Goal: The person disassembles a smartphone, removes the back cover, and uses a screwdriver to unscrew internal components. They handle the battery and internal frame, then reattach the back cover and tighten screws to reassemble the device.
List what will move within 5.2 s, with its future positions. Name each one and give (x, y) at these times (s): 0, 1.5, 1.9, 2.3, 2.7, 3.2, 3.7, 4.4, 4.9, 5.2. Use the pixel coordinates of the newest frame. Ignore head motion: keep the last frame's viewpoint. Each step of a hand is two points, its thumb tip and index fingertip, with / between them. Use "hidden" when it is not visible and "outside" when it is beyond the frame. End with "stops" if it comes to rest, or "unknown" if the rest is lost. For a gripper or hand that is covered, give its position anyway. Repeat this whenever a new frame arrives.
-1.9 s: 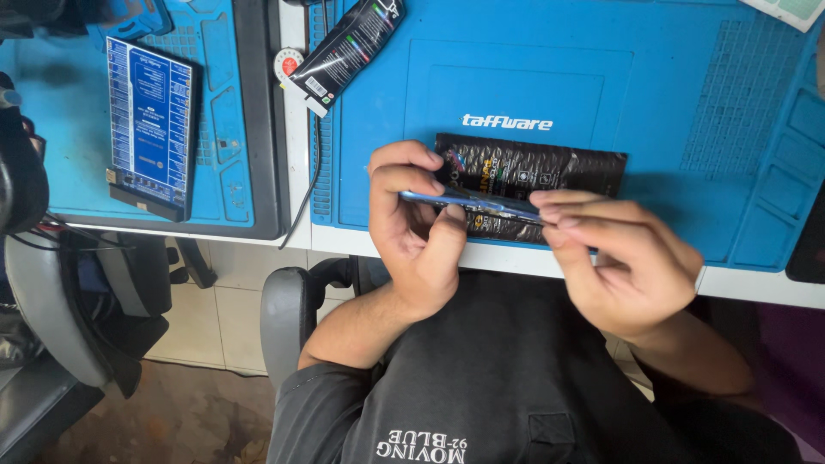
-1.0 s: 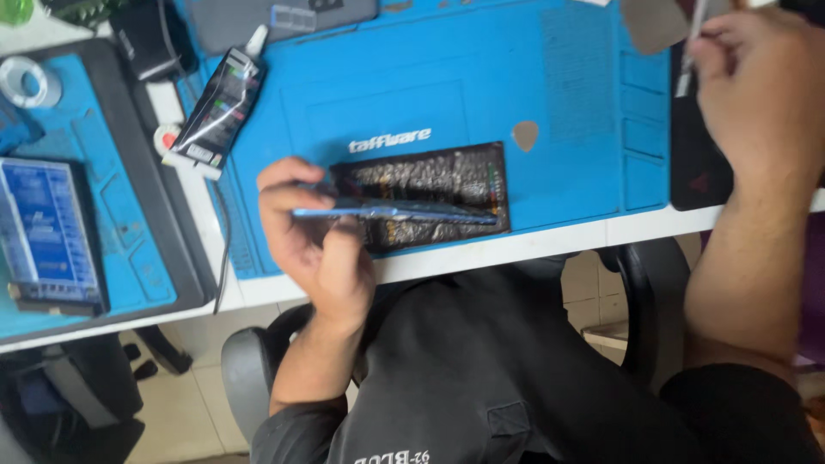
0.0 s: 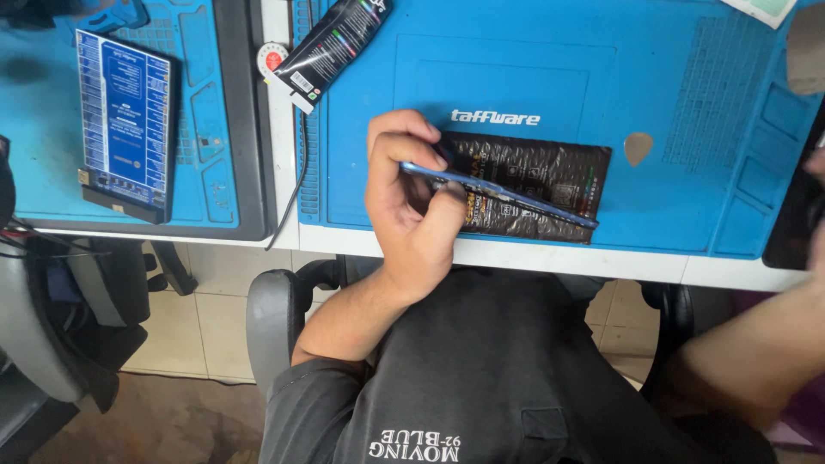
blue smartphone: (498, 195) (495, 196) (497, 194) (500, 197) (502, 199) (509, 198) (513, 204) (498, 195) stops
curved metal tweezers: hidden (586, 261) (565, 285) (585, 265) (600, 264) (614, 265) (665, 122) stops
left hand: (448, 190)/(437, 172) (461, 205)/(445, 190) (463, 201)/(447, 187) (463, 199)/(444, 183) (465, 202)/(446, 186) (473, 202)/(457, 182) (471, 212)/(470, 200) (473, 199)/(481, 190) stops
right hand: (807, 157)/outside (524, 213)/(533, 223) (515, 220)/(524, 232) (518, 213)/(533, 225) (525, 219)/(541, 231) (535, 222)/(555, 232) (665, 161)/(682, 98) (497, 204)/(512, 188) (514, 204)/(516, 197) (514, 204)/(519, 199)

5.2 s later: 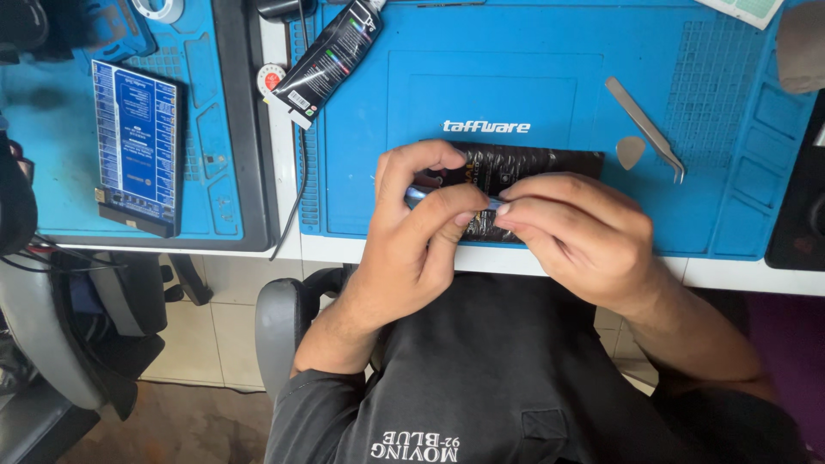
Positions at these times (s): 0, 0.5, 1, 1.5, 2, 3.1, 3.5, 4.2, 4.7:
blue smartphone: (495, 204) (500, 192) (484, 148) (565, 216) (578, 211) (499, 144) (500, 138) (510, 142) (542, 168)
left hand: (472, 209)/(479, 200) (470, 188)/(463, 165) (516, 211)/(433, 86) (552, 292)/(551, 127) (565, 293)/(552, 133) (545, 211)/(440, 91) (542, 221)/(432, 96) (542, 222)/(451, 89) (548, 246)/(478, 102)
right hand: (509, 211)/(512, 206) (524, 222)/(526, 180) (535, 249)/(521, 176) (583, 255)/(625, 88) (609, 242)/(636, 99) (553, 215)/(549, 186) (554, 201)/(555, 179) (547, 189)/(583, 123) (598, 175)/(634, 102)

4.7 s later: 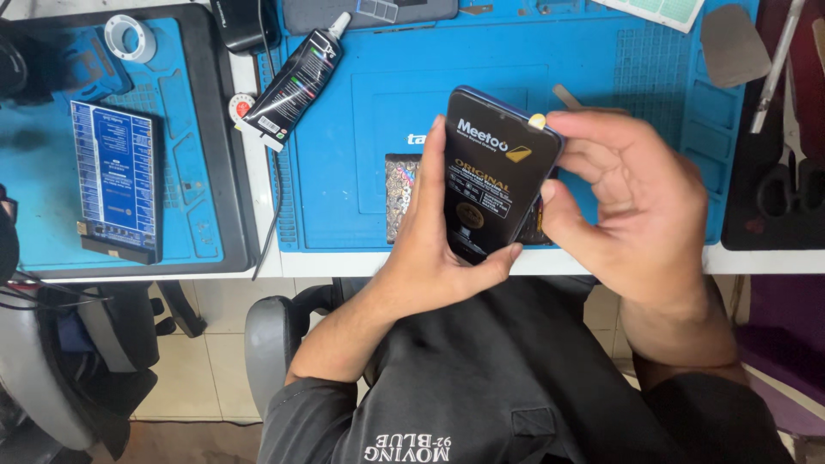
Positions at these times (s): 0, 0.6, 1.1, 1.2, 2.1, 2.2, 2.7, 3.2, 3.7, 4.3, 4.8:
blue smartphone: (492, 178) (496, 176) (482, 195) (480, 191) (472, 202) (471, 191) (448, 147) (442, 149) (455, 154) (509, 198) (509, 201)
left hand: (511, 251)/(429, 123) (474, 239)/(458, 111) (439, 242)/(505, 144) (436, 241)/(495, 134) (428, 195)/(493, 160) (431, 241)/(476, 143) (503, 209)/(401, 96) (497, 202)/(390, 98) (485, 223)/(418, 101) (506, 282)/(476, 133) (507, 285)/(484, 132)
right hand: (542, 181)/(562, 114) (579, 163)/(577, 146) (566, 183)/(545, 137) (566, 193)/(546, 140) (552, 202)/(514, 153) (561, 189)/(521, 116) (513, 227)/(509, 182) (499, 210)/(498, 180) (502, 228)/(513, 150) (532, 229)/(549, 117) (526, 229)/(555, 131)

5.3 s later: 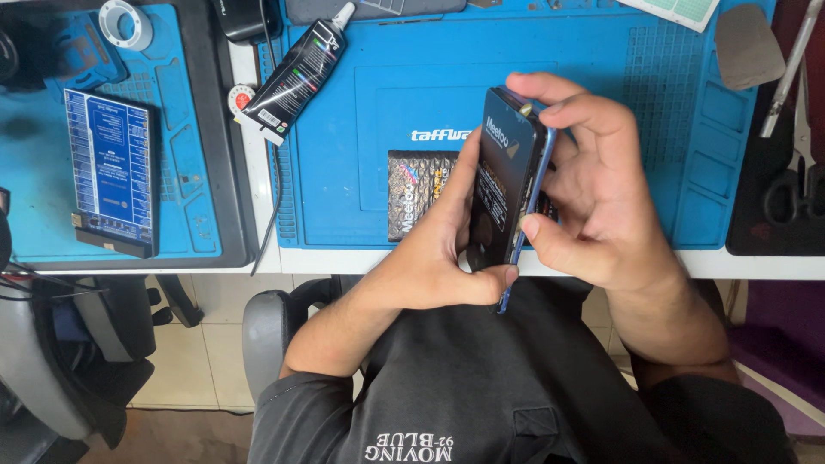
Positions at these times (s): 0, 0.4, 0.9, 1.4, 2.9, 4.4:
blue smartphone: (509, 196) (509, 197) (509, 196) (508, 197) (508, 198) (518, 233)
left hand: (506, 280)/(479, 128) (506, 280)/(479, 129) (506, 280)/(477, 131) (505, 282)/(476, 131) (509, 281)/(477, 130) (500, 314)/(511, 153)
right hand: (527, 224)/(557, 122) (528, 226)/(554, 121) (527, 225)/(554, 121) (527, 225)/(554, 121) (530, 225)/(555, 123) (536, 248)/(575, 145)

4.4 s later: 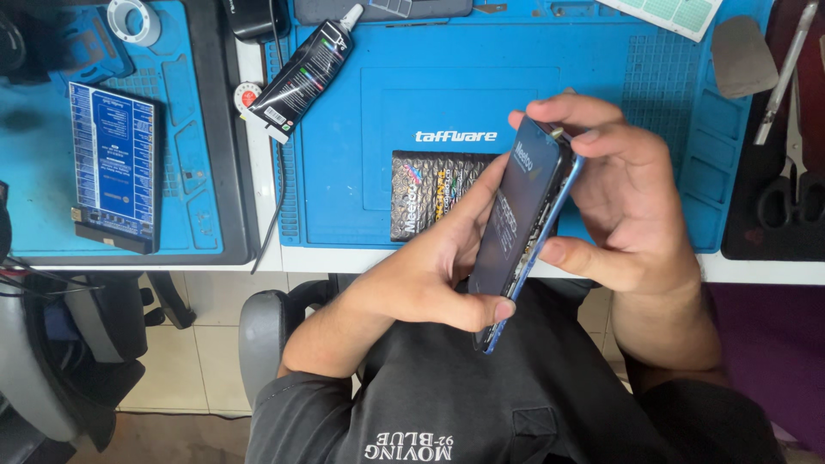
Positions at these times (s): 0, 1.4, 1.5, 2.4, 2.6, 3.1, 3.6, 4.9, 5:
blue smartphone: (522, 232) (531, 274) (533, 268) (465, 220) (470, 221) (472, 225) (472, 223) (485, 237) (485, 246)
left hand: (502, 313)/(514, 155) (518, 329)/(538, 198) (520, 326)/(544, 189) (463, 248)/(464, 228) (465, 250)/(465, 227) (461, 244)/(464, 222) (459, 245)/(464, 221) (451, 285)/(467, 205) (459, 292)/(493, 222)
right hand: (539, 247)/(582, 145) (564, 287)/(586, 237) (563, 282)/(588, 234) (520, 216)/(517, 205) (500, 240)/(496, 218) (490, 235)/(486, 228) (489, 230)/(483, 228) (517, 236)/(516, 223) (519, 230)/(529, 203)

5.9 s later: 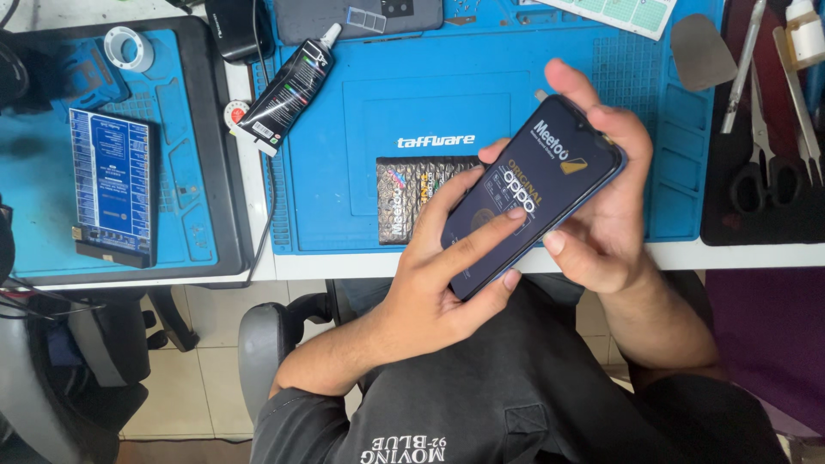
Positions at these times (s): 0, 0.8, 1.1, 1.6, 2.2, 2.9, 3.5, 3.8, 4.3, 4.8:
right hand: (547, 232)/(598, 105) (549, 231)/(598, 103) (552, 232)/(605, 101) (552, 232)/(623, 90) (542, 229)/(590, 112) (550, 226)/(598, 96) (545, 225)/(592, 86) (547, 224)/(595, 89) (545, 225)/(590, 87) (569, 216)/(593, 97)

